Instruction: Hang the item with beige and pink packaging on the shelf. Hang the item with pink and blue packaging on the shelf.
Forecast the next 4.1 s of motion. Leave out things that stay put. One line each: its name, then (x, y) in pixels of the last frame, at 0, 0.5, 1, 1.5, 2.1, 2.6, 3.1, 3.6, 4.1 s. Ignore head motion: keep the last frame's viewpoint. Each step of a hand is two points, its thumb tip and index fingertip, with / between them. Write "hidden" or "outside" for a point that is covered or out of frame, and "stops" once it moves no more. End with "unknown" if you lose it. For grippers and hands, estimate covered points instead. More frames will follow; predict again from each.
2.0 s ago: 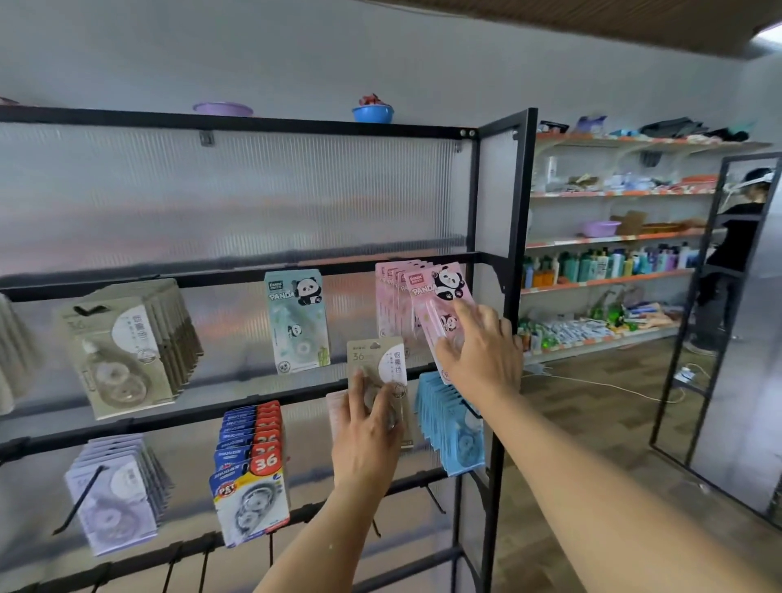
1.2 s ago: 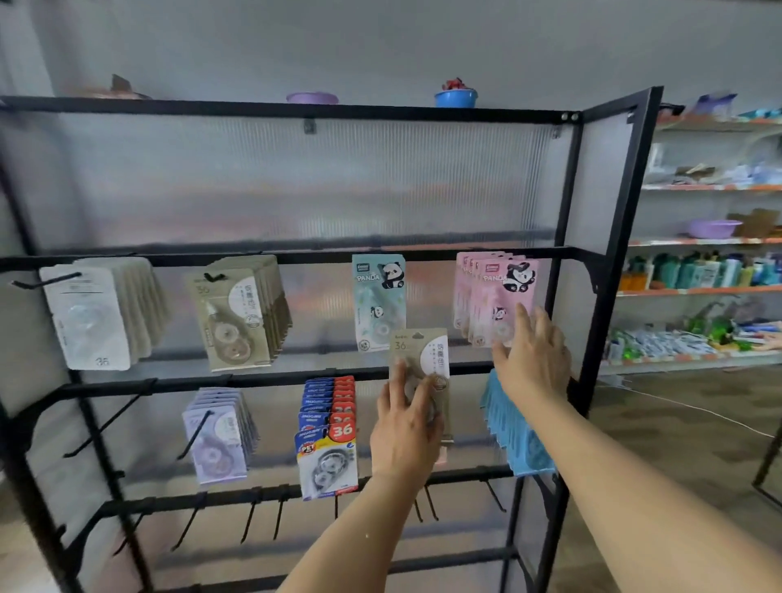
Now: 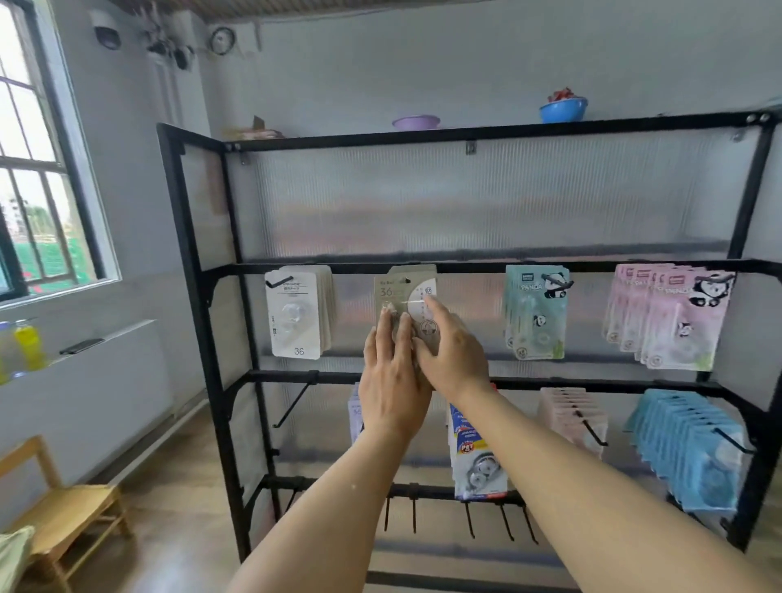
left hand: (425, 359)/(401, 313) (428, 357)/(408, 310) (421, 350)/(408, 306) (402, 420)/(378, 377) outside unknown
right hand: (414, 331)/(427, 290) (420, 331)/(432, 292) (415, 336)/(432, 292) (420, 401)/(430, 354) outside/(205, 586) outside unknown

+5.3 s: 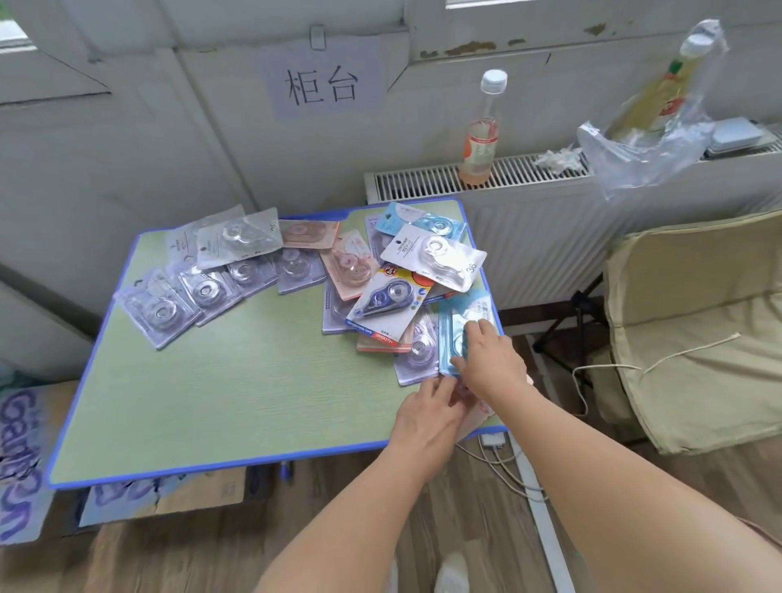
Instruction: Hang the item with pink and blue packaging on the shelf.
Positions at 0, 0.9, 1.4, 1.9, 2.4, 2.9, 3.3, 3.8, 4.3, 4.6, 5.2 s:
pale pink correction tape pack: (474, 403) (459, 400) (462, 397) (463, 413) (525, 468) outside hidden hidden hidden hidden hidden
light blue correction tape pack: (467, 331) (501, 364) (522, 382) (555, 403) (636, 516) outside hidden hidden hidden hidden hidden
left hand: (438, 466)/(456, 425) (461, 422)/(473, 379) (478, 449)/(473, 388) (478, 440)/(474, 396) (537, 509)/(546, 453) outside unknown
right hand: (453, 355)/(468, 333) (492, 379)/(520, 355) (509, 398)/(542, 367) (540, 422)/(581, 387) (609, 531)/(688, 516) outside unknown

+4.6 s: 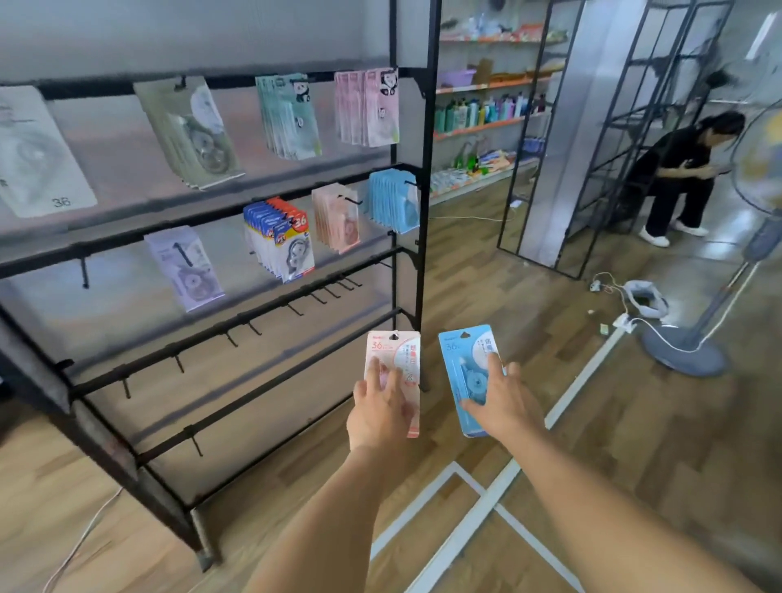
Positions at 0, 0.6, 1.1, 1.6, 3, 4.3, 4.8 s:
pale pink correction tape pack: (392, 381) (425, 277) (417, 233) (409, 222) (380, 225) (347, 214) (355, 216)
light blue correction tape pack: (473, 378) (485, 270) (461, 226) (441, 205) (415, 200) stops
left hand: (405, 395)/(395, 360) (434, 287)/(427, 267) (427, 245)/(416, 222) (422, 238)/(407, 211) (398, 249)/(384, 228) (362, 229)/(347, 212) (372, 255)/(351, 237)
right hand: (462, 395)/(490, 353) (478, 283)/(493, 251) (456, 239)/(465, 207) (438, 217)/(441, 188) (386, 219)/(377, 198) (356, 213)/(348, 193) (376, 234)/(360, 209)

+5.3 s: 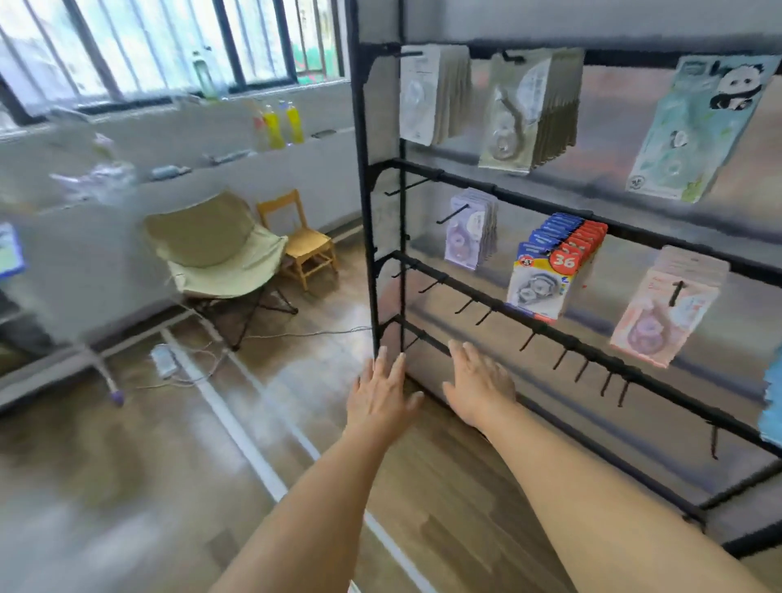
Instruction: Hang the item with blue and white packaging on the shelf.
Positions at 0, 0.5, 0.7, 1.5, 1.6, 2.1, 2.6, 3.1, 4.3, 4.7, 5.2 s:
white correction tape pack: hidden outside outside outside outside outside outside outside outside outside (9, 223)
left hand: (422, 387)/(401, 346) (146, 392)/(123, 363) (53, 408)/(26, 383) outside outside outside outside outside outside outside outside
right hand: (442, 376)/(451, 333) (193, 371)/(203, 327) (109, 376)/(118, 333) outside outside outside outside outside outside outside (8, 223)/(31, 214)

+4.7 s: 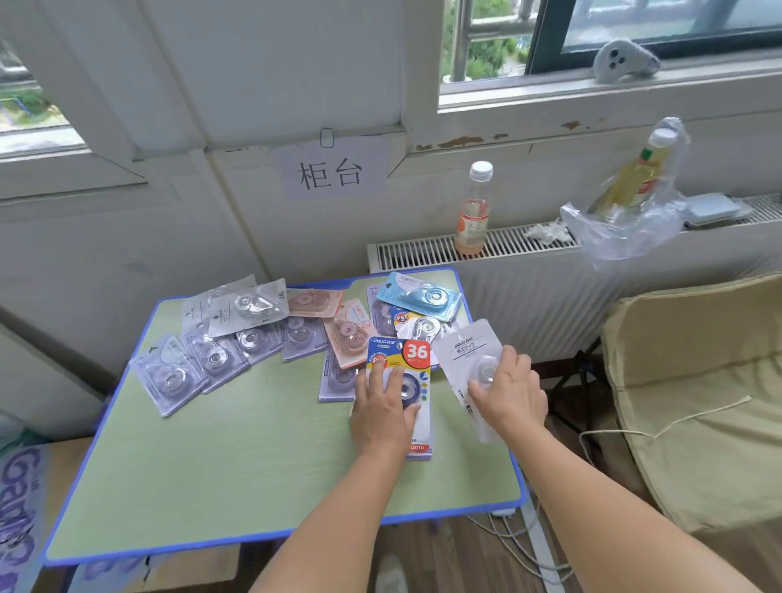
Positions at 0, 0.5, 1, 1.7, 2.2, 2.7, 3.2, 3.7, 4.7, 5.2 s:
blue and red 36 correction tape pack: (400, 394) (473, 397) (632, 566) hidden hidden hidden hidden hidden hidden hidden
white correction tape pack: (478, 377) (576, 424) outside hidden hidden hidden hidden hidden hidden hidden
left hand: (414, 398)/(396, 362) (491, 405)/(486, 364) outside/(668, 544) unknown
right hand: (474, 376)/(504, 354) (570, 420)/(629, 414) outside unknown

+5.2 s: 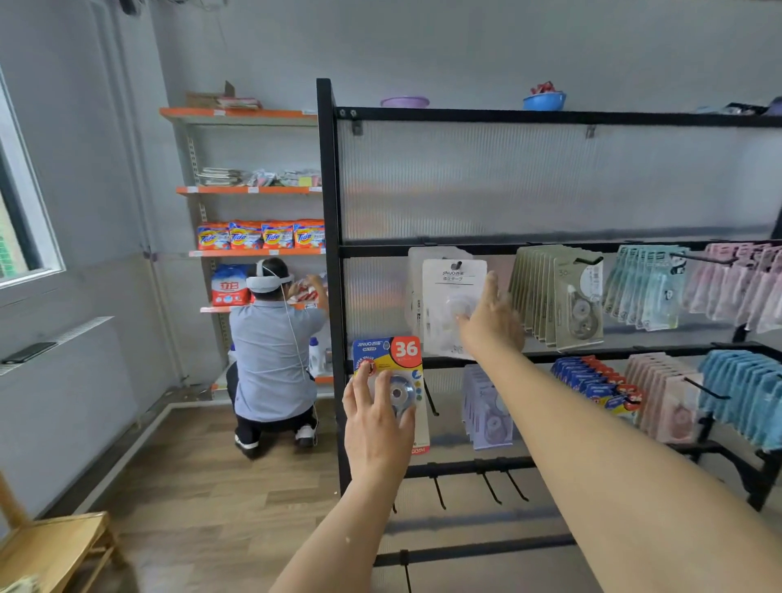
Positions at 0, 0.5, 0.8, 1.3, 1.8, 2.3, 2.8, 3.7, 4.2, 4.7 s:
blue and red 36 correction tape pack: (391, 394) (439, 451) (551, 484) (705, 506) (676, 450) (665, 438) (652, 429) (642, 421) (656, 428) hidden
left hand: (410, 401)/(388, 367) (458, 461)/(438, 421) (568, 501)/(549, 456) (720, 516)/(686, 474) (680, 460)/(657, 430) (665, 450)/(640, 420) (657, 443)/(630, 411) (639, 445)/(618, 412) (631, 554)/(583, 518) outside
right hand: (459, 312)/(495, 268) (485, 412)/(512, 384) (572, 457)/(592, 426) (695, 478)/(699, 438) (666, 429)/(671, 397) (652, 422)/(656, 391) (637, 416)/(642, 386) (635, 425)/(635, 387) (638, 513)/(611, 461) outside

